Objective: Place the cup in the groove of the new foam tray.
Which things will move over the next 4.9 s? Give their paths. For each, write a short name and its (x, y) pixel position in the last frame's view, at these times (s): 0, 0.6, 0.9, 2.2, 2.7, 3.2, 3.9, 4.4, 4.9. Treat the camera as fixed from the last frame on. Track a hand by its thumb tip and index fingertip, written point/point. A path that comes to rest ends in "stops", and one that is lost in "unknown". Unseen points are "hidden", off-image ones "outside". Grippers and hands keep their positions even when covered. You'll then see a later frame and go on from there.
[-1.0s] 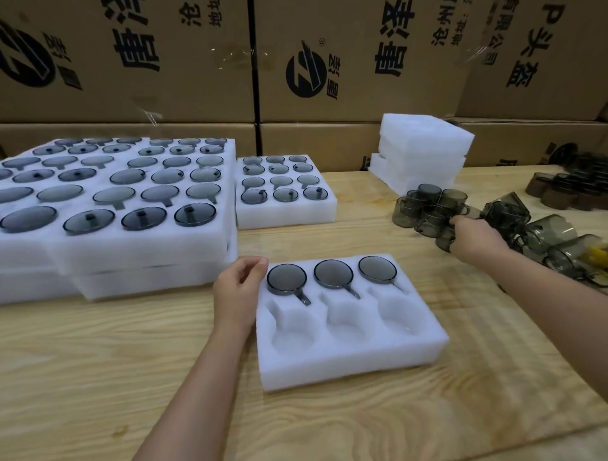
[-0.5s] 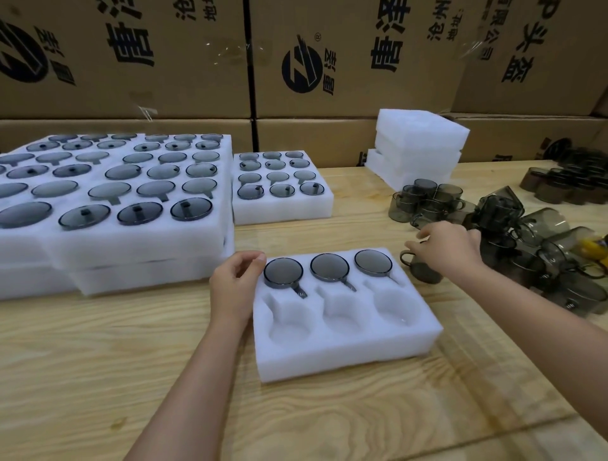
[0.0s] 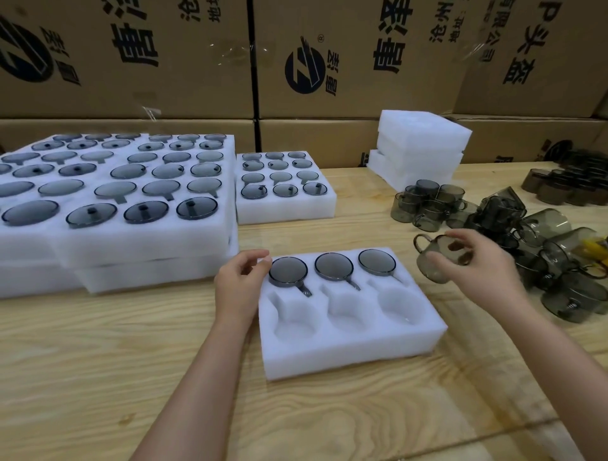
white six-groove foam tray: (347, 310) (347, 310) (347, 310) (337, 266) stops
smoky glass cup with handle: (441, 259) (401, 292) (399, 298) (379, 261) stops
smoky glass cup with handle: (428, 218) (428, 218) (428, 218) (422, 217) (428, 226) (390, 202) (337, 259) (337, 262) (338, 265)
left hand: (268, 259)/(271, 254) (272, 260)/(273, 254) (269, 250)/(274, 240) (278, 252)/(278, 227) (281, 254)/(280, 231) (279, 252)/(278, 231) (276, 252)/(274, 235) (356, 248)/(353, 227) (225, 257)/(245, 253)
right hand: (429, 252)/(443, 229) (376, 299)/(392, 270) (392, 271)/(384, 253) (428, 217)/(436, 206) (431, 220)/(435, 218) (386, 199)/(391, 173) (316, 263)/(322, 242) (305, 254)/(303, 226) (339, 203)/(331, 212)

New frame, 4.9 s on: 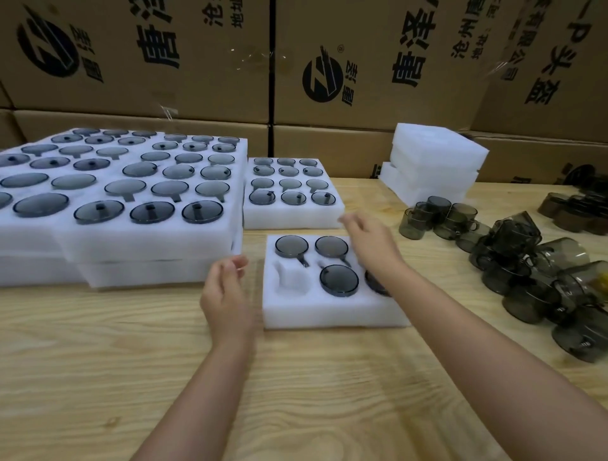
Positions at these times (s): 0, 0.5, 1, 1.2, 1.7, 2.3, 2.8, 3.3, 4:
white six-groove foam tray: (336, 280) (336, 280) (336, 280) (336, 280) (337, 282) (337, 282) (339, 281) (338, 280) (307, 246)
smoky glass cup with handle: (376, 282) (376, 282) (376, 282) (376, 282) (376, 282) (376, 282) (376, 282) (359, 262) (339, 240)
smoky glass cup with handle: (339, 280) (339, 280) (339, 280) (339, 280) (339, 280) (339, 280) (339, 280) (336, 277) (307, 244)
smoky glass cup with handle: (413, 223) (411, 223) (392, 218) (333, 214) (289, 273) (291, 281) hidden hidden (265, 244)
left hand: (226, 263)/(247, 261) (234, 260)/(255, 262) (242, 257)/(258, 263) (242, 259)/(256, 261) (255, 253)/(264, 249) (273, 267)/(282, 249) (284, 261)/(286, 235) (331, 297)/(317, 258) (287, 263)/(294, 234)
right hand: (346, 217)/(338, 224) (401, 230)/(417, 222) (384, 212)/(399, 226) (328, 211)/(350, 226) (279, 280)/(309, 283) (262, 230)/(262, 245) (269, 268)/(273, 231) (325, 263)/(340, 238) (310, 266)/(322, 232)

